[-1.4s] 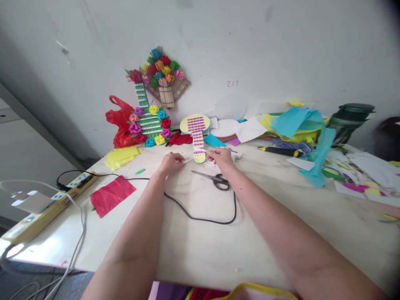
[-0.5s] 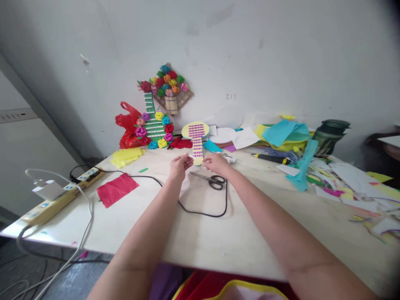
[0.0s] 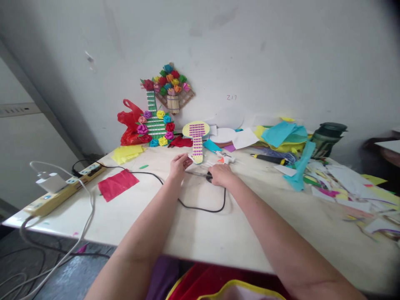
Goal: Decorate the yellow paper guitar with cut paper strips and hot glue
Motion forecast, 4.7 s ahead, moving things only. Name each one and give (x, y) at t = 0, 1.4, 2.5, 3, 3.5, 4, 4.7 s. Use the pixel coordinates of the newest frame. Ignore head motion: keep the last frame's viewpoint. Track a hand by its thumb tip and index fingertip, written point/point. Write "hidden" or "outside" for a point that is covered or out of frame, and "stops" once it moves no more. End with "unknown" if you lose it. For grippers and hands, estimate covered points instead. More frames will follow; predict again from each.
right hand: (215, 179)/(210, 174) (201, 171)/(203, 170) (200, 173)/(204, 176) (200, 172)/(206, 177) (200, 172)/(206, 176) (200, 172)/(206, 176) (201, 173)/(202, 175)

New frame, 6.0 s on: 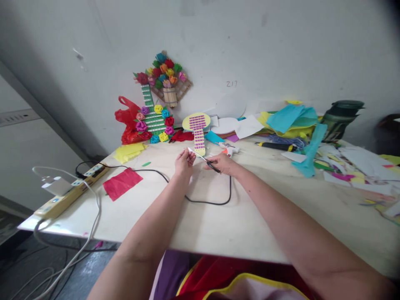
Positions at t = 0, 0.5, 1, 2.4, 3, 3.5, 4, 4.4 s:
black-handled scissors: (208, 163) (207, 161) (206, 160) (211, 153) (211, 154) (212, 153) (211, 154) (209, 157)
white paper strip: (193, 152) (194, 151) (194, 151) (203, 155) (203, 156) (206, 157) (205, 158) (197, 154)
left hand: (188, 148)/(188, 149) (190, 149)/(190, 150) (189, 148)/(189, 150) (201, 151)/(201, 151) (200, 150)/(199, 154) (204, 155)/(203, 155) (201, 152)/(201, 153) (194, 149)/(195, 150)
right hand: (204, 168)/(204, 168) (205, 168)/(207, 167) (204, 166)/(207, 166) (205, 160)/(205, 152) (207, 162)/(206, 154) (207, 161)/(207, 152) (206, 161)/(206, 153) (203, 163)/(204, 160)

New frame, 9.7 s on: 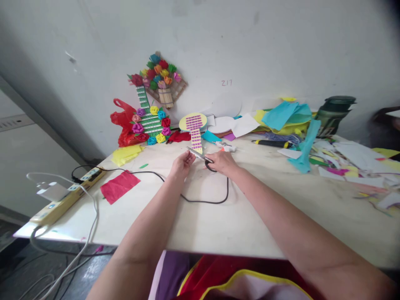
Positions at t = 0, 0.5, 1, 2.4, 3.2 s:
white paper strip: (191, 151) (196, 158) (199, 157) stops
left hand: (188, 153)/(189, 151) (190, 151)/(190, 152) (195, 152)/(194, 155) stops
right hand: (204, 166)/(207, 161) (204, 162)/(205, 157) stops

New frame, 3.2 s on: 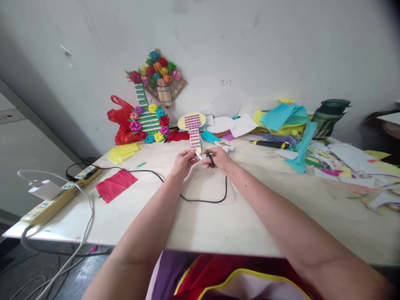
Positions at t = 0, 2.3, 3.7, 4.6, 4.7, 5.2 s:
black-handled scissors: (208, 154) (210, 154) (217, 158) stops
white paper strip: (199, 156) (180, 159) (180, 159) (194, 155) (199, 157) (201, 156)
left hand: (195, 151)/(194, 153) (178, 153)/(176, 157) (166, 153)/(170, 150) (194, 153)/(195, 152) (198, 153)/(199, 152) (201, 153)/(201, 149)
right hand: (203, 161)/(202, 154) (205, 154)/(206, 156) (213, 156)/(214, 162) (218, 152)/(218, 158) stops

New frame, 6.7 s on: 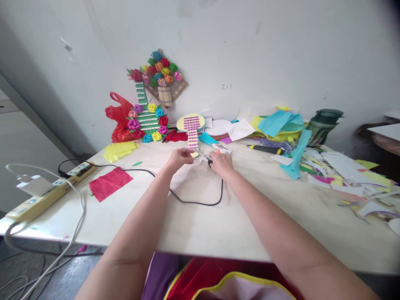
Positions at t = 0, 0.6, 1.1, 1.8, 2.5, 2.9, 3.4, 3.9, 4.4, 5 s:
black-handled scissors: (208, 159) (207, 153) stops
white paper strip: (194, 156) (194, 156) (196, 158) (200, 156) (200, 150) stops
left hand: (197, 160)/(195, 153) (197, 155)/(195, 163) (196, 152)/(196, 159) (173, 164)/(174, 162) (196, 154)/(197, 153) (198, 155)/(196, 155) (201, 155)/(201, 153) stops

